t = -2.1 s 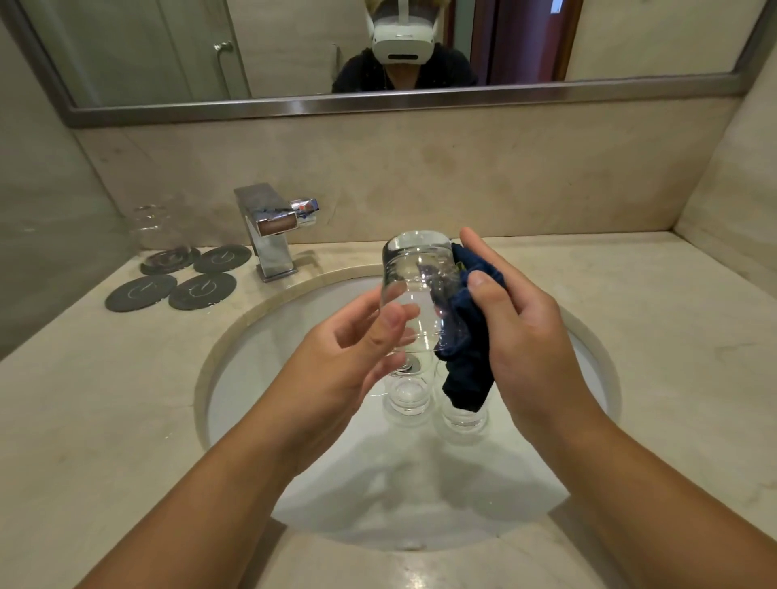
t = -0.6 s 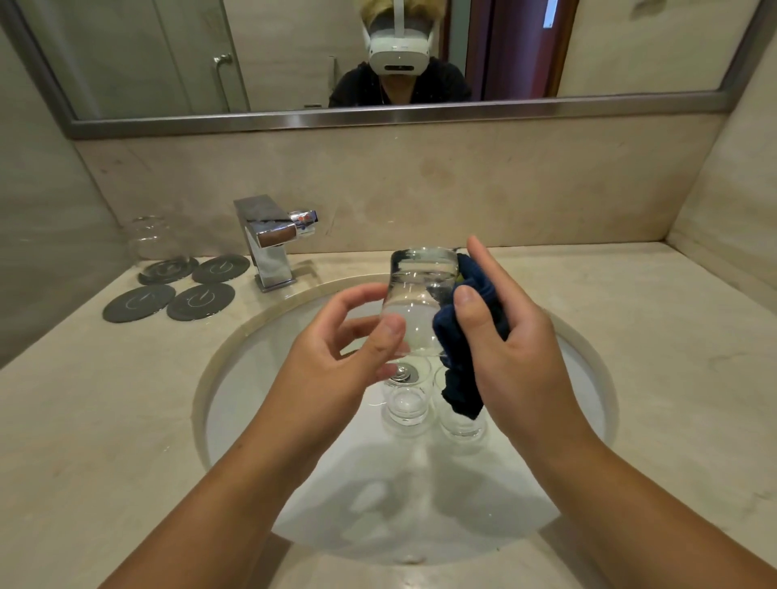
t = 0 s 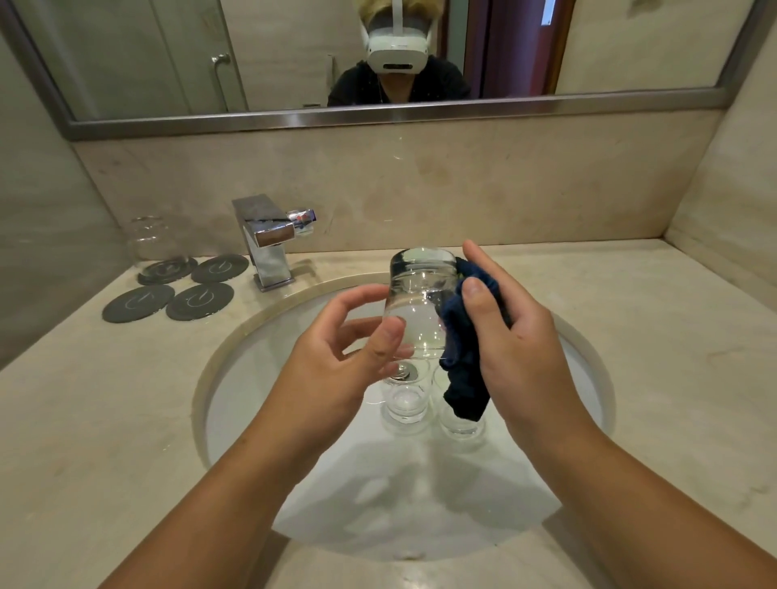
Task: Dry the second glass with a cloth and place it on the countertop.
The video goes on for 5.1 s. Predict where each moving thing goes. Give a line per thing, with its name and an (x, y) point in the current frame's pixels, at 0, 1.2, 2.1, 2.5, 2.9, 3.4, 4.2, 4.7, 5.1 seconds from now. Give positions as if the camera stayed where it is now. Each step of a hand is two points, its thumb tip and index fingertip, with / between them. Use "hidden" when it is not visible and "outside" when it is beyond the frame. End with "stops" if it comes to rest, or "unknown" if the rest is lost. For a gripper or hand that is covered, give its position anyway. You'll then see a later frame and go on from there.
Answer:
clear drinking glass: (424, 302) (424, 299) (428, 294) (421, 300) (424, 299) (421, 301) (423, 303) (410, 315) (423, 302)
left hand: (410, 317)/(391, 292) (423, 329)/(401, 296) (404, 313)/(391, 281) (420, 324)/(399, 295) (410, 315)/(399, 279) (404, 305)/(398, 281) (398, 315)/(405, 292) (408, 319)/(397, 302) (399, 307)/(389, 289)

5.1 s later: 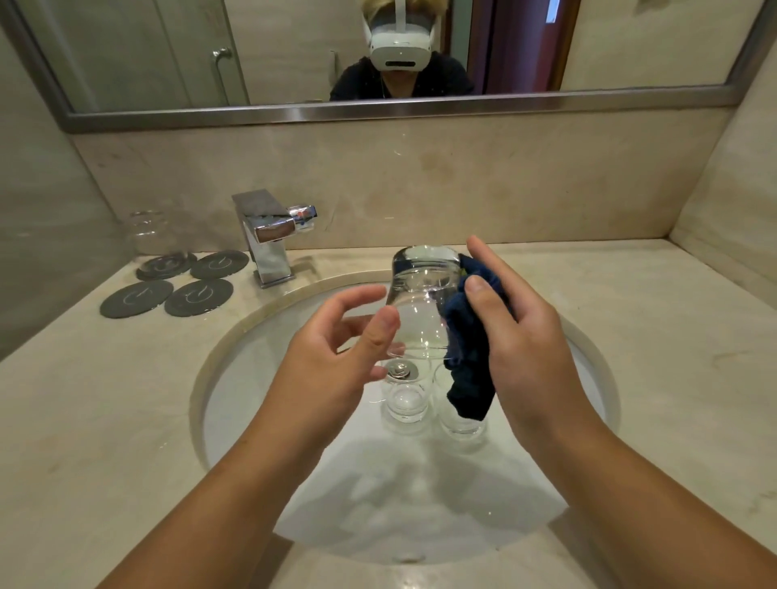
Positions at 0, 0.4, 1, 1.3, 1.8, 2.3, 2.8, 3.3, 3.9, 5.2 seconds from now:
clear drinking glass: (426, 300) (425, 303) (414, 309) (420, 309) (383, 324) (359, 295) (391, 298) (408, 299) (410, 316) (414, 318)
dark blue cloth: (470, 340) (470, 345) (461, 337) (466, 346) (459, 328) (445, 345) (434, 372) (454, 376) (471, 387) (463, 380)
left hand: (401, 305)/(391, 287) (427, 320)/(417, 294) (430, 334)/(395, 281) (397, 332)/(407, 296) (383, 300)/(395, 315) (329, 274)/(355, 283) (368, 281)/(379, 299) (395, 303)/(390, 277) (410, 340)/(388, 259) (378, 299)/(380, 266)
right hand: (469, 275)/(470, 233) (473, 275)/(460, 236) (454, 287)/(458, 228) (464, 273)/(467, 230) (447, 290)/(460, 229) (440, 307)/(419, 279) (412, 360)/(377, 289) (410, 348)/(388, 291) (413, 369)/(386, 326) (402, 375)/(396, 337)

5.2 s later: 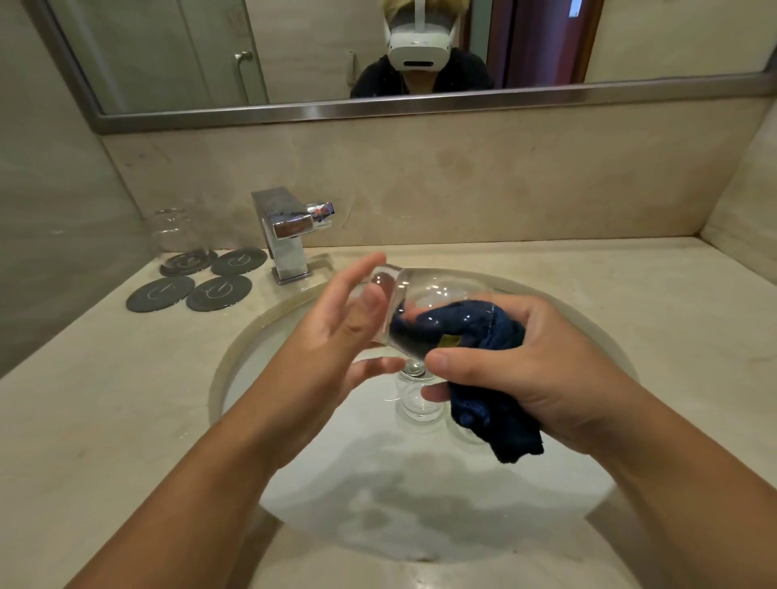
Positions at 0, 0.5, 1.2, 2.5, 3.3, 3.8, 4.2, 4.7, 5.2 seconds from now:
clear drinking glass: (431, 313) (434, 322) (433, 326) (432, 321) (426, 331) (432, 324) (441, 328) (434, 331) (427, 335)
left hand: (395, 293)/(397, 261) (411, 337)/(400, 270) (409, 332)/(403, 277) (406, 311)/(402, 268) (390, 297)/(402, 312) (387, 296)/(400, 286) (404, 339)/(401, 279) (413, 321)/(408, 293) (392, 309)/(410, 311)
right hand: (418, 371)/(413, 332) (419, 376)/(414, 343) (422, 370)/(417, 349) (436, 359)/(421, 343) (421, 366)/(421, 350) (434, 358)/(429, 345) (435, 365)/(429, 348) (422, 371)/(421, 357) (423, 366)/(423, 355)

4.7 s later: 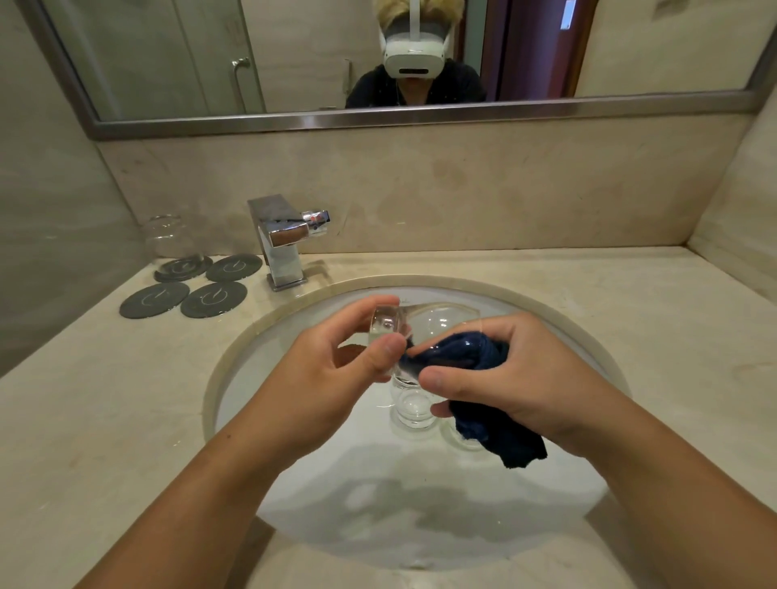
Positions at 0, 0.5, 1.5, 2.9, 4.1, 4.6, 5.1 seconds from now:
left hand: (407, 330)/(403, 302) (387, 318)/(404, 320) (401, 325)/(398, 291) (398, 339)/(401, 301) (404, 359)/(397, 288) (404, 346)/(394, 291) (393, 326)/(402, 300)
right hand: (416, 379)/(415, 365) (417, 374)/(417, 363) (428, 371)/(416, 357) (413, 371)/(415, 361) (442, 354)/(429, 350) (437, 348)/(427, 349) (435, 357)/(427, 352)

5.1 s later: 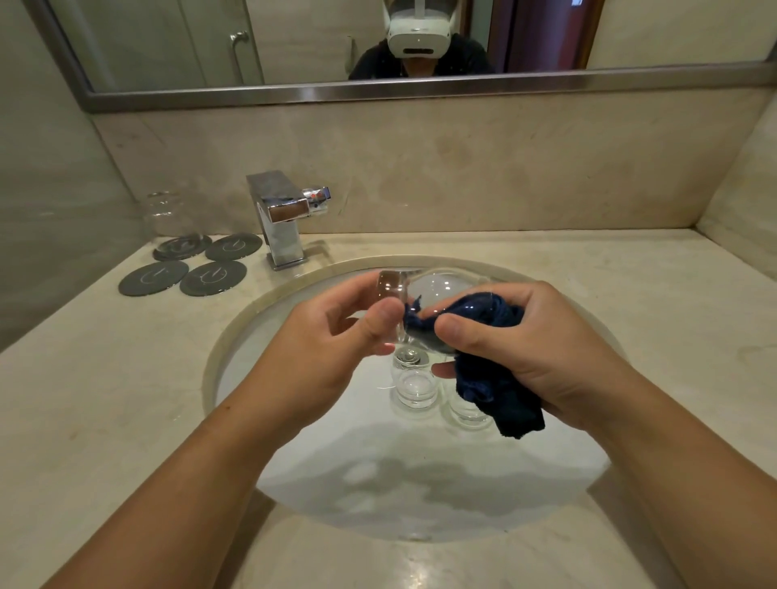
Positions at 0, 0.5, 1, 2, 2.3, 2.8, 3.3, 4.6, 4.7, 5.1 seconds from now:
clear drinking glass: (433, 310) (433, 300) (435, 297) (435, 306) (425, 310) (429, 308) (378, 296) (206, 229) (206, 227) (223, 214)
dark blue cloth: (489, 362) (480, 354) (480, 351) (488, 359) (476, 360) (486, 357) (495, 337) (285, 289) (280, 290) (291, 299)
left hand: (394, 300)/(404, 276) (393, 291)/(408, 293) (383, 285)/(408, 279) (403, 309)/(404, 269) (396, 280)/(412, 303) (410, 311)/(412, 296) (379, 281)/(358, 283) (223, 210)/(190, 201) (227, 206)/(193, 198) (239, 192)/(205, 185)
right hand: (437, 331)/(428, 327) (438, 313)/(427, 317) (428, 318)/(420, 314) (439, 331)/(432, 325) (422, 332)/(422, 320) (441, 320)/(430, 317) (462, 287)/(459, 300) (273, 292)/(242, 261) (268, 293)/(239, 261) (279, 301)/(250, 268)

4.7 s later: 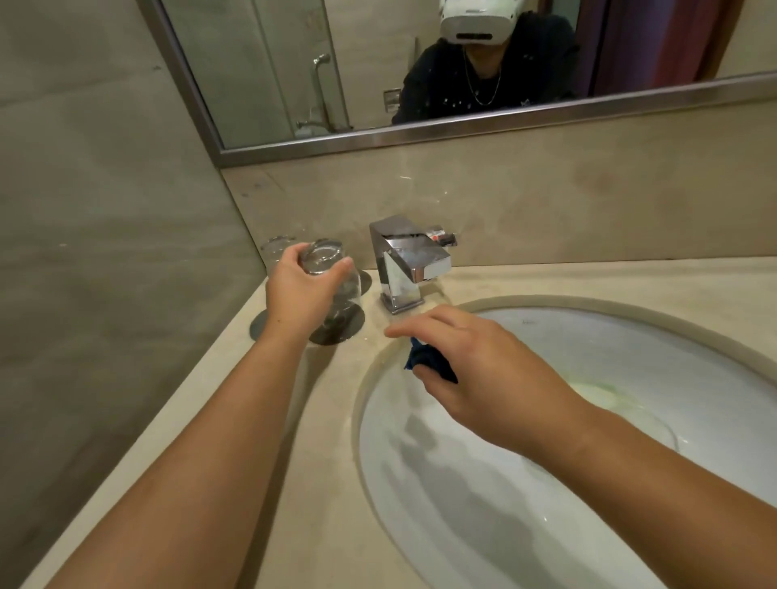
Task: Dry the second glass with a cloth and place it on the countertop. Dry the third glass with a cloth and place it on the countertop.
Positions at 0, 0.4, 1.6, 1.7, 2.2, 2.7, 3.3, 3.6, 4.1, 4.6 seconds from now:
clear drinking glass: (329, 274) (338, 255) (340, 262) stops
clear drinking glass: (559, 445) (559, 445) (559, 445) (559, 445) (559, 445) (563, 433) (530, 412) (609, 414) (634, 448) (640, 438)
dark blue cloth: (430, 358) (437, 365) (507, 389) (533, 399) (738, 435) (737, 423) (725, 431) (715, 447) (734, 455) (750, 453)
left hand: (351, 255)/(315, 244) (356, 234)/(320, 227) (380, 336)/(351, 293) (412, 353)/(386, 303) (594, 456)/(560, 373) (577, 466)/(584, 400) (565, 412)/(526, 379) (628, 402)/(580, 403) (697, 508)/(659, 439) (725, 512)/(624, 386)
right hand: (416, 361)/(386, 328) (423, 365)/(393, 331) (492, 394)/(460, 362) (516, 403)/(484, 369) (720, 381)/(699, 351) (729, 370)/(713, 333) (711, 366)/(701, 343) (692, 362)/(673, 377) (706, 379)/(674, 384) (723, 380)/(679, 388)

